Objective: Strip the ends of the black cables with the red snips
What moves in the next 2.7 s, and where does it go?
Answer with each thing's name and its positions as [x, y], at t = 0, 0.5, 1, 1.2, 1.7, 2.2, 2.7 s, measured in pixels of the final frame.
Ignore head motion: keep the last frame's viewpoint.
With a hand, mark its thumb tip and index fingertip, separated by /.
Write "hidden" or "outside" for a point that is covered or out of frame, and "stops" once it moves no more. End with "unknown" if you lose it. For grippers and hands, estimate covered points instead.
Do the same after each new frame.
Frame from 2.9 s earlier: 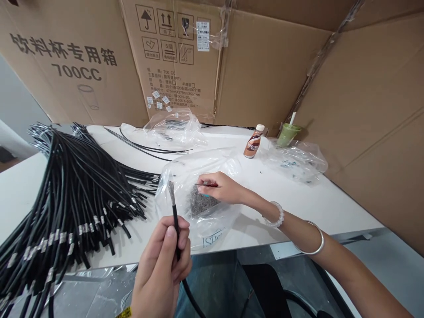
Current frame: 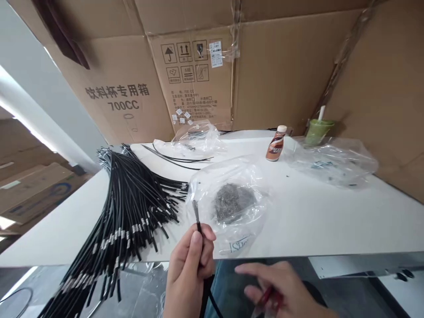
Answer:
black cable: [213, 300] [246, 276] [274, 255] [263, 250] [260, 233] [270, 190] [230, 220]
red snips: [265, 302] [280, 257] [291, 226] [288, 210] [277, 206] [259, 226] [240, 234]

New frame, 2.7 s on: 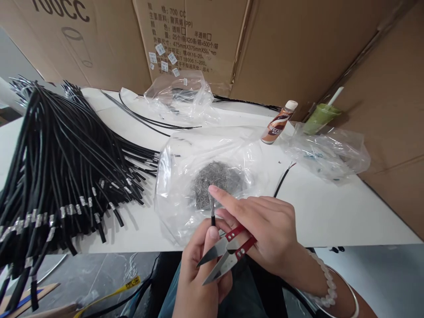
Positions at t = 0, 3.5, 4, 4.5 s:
black cable: [213, 222] hidden hidden [255, 241]
red snips: [229, 250] [267, 152] [247, 186] [227, 189]
right hand: [223, 214]/[213, 190] [251, 130]/[254, 150] [225, 172]/[222, 179] [204, 198]/[202, 196]

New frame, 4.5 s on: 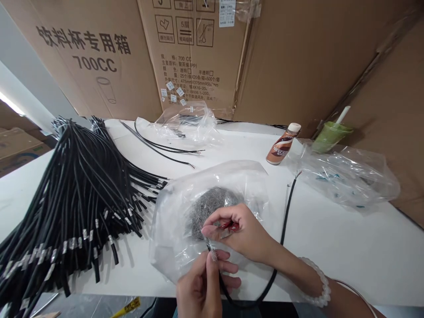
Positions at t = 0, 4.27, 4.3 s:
black cable: [260, 299] [263, 236] [263, 236]
red snips: [229, 225] [216, 268] [217, 266]
right hand: [204, 236]/[202, 232] [207, 240]/[206, 241] [207, 240]/[205, 237]

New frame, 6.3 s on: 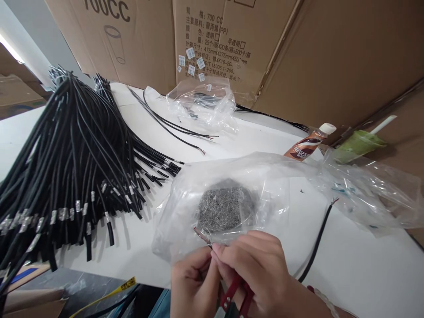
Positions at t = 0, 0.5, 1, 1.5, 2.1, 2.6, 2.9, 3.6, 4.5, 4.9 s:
black cable: [305, 274] [256, 300] outside [326, 272] [325, 240] [330, 237] [314, 244] outside [297, 231] [353, 264]
red snips: [233, 300] [270, 276] [249, 203] [248, 149] [250, 151] [277, 153] [339, 268] hidden [273, 199] [267, 191]
right hand: [225, 256]/[218, 261] [228, 246]/[225, 241] [229, 258]/[243, 258] [250, 205]/[269, 211] [233, 187]/[250, 186] [261, 166]/[250, 179] [293, 200]/[273, 185] [323, 199]/[290, 205] [293, 201]/[297, 234] [276, 197]/[272, 189]

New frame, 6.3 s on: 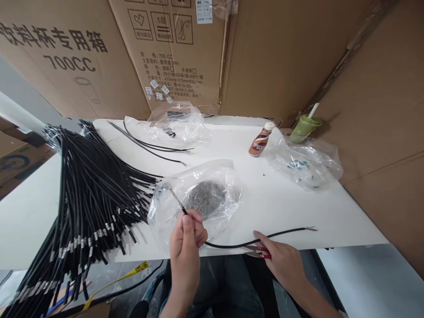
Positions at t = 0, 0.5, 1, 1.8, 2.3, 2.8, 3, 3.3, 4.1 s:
black cable: [238, 246] [216, 300] [218, 284] [206, 282] [209, 273] [195, 296] [194, 295] [187, 291] [181, 287]
red snips: [259, 252] outside outside [234, 279] [239, 272] [240, 228] [227, 216] [222, 205] [220, 200]
left hand: [188, 214]/[201, 223] [215, 223]/[224, 246] [218, 227]/[226, 235] [204, 222]/[208, 231] [210, 228]/[217, 232] [202, 238]/[206, 264] [201, 237]/[199, 262] [197, 233]/[193, 251] [192, 230]/[186, 240]
right hand: [272, 244]/[258, 232] [291, 278]/[279, 277] [239, 289]/[237, 291] [227, 277]/[227, 269] [223, 262]/[230, 279] [239, 244]/[234, 238] [227, 220]/[237, 218] [216, 210]/[232, 211] [214, 203]/[230, 206]

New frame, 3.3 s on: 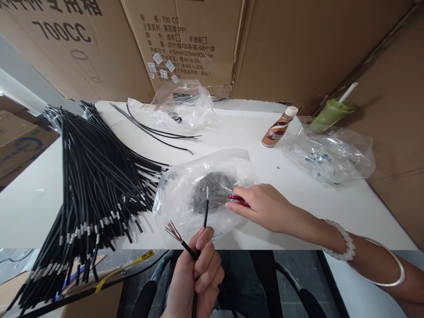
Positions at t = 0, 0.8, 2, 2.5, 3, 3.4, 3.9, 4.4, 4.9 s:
black cable: [195, 296] [187, 286] [187, 271] [178, 275] [173, 275] [173, 277] [170, 282] [176, 279] [175, 278]
red snips: [233, 200] [231, 193] hidden [222, 188] [223, 198] [220, 195] [219, 189] [218, 192] [222, 186]
left hand: [207, 232]/[201, 249] [200, 224]/[193, 236] [197, 220]/[192, 234] [190, 219]/[179, 232] [191, 216]/[174, 232] [196, 222]/[172, 234] [194, 226]/[174, 236] [201, 228]/[180, 234] [202, 227]/[179, 233]
right hand: [227, 205]/[244, 207] [224, 197]/[241, 200] [211, 190]/[232, 191] [213, 193]/[233, 197] [217, 202]/[232, 206] [214, 195]/[229, 202] [214, 193]/[226, 193] [208, 194]/[224, 198] [212, 189]/[230, 196]

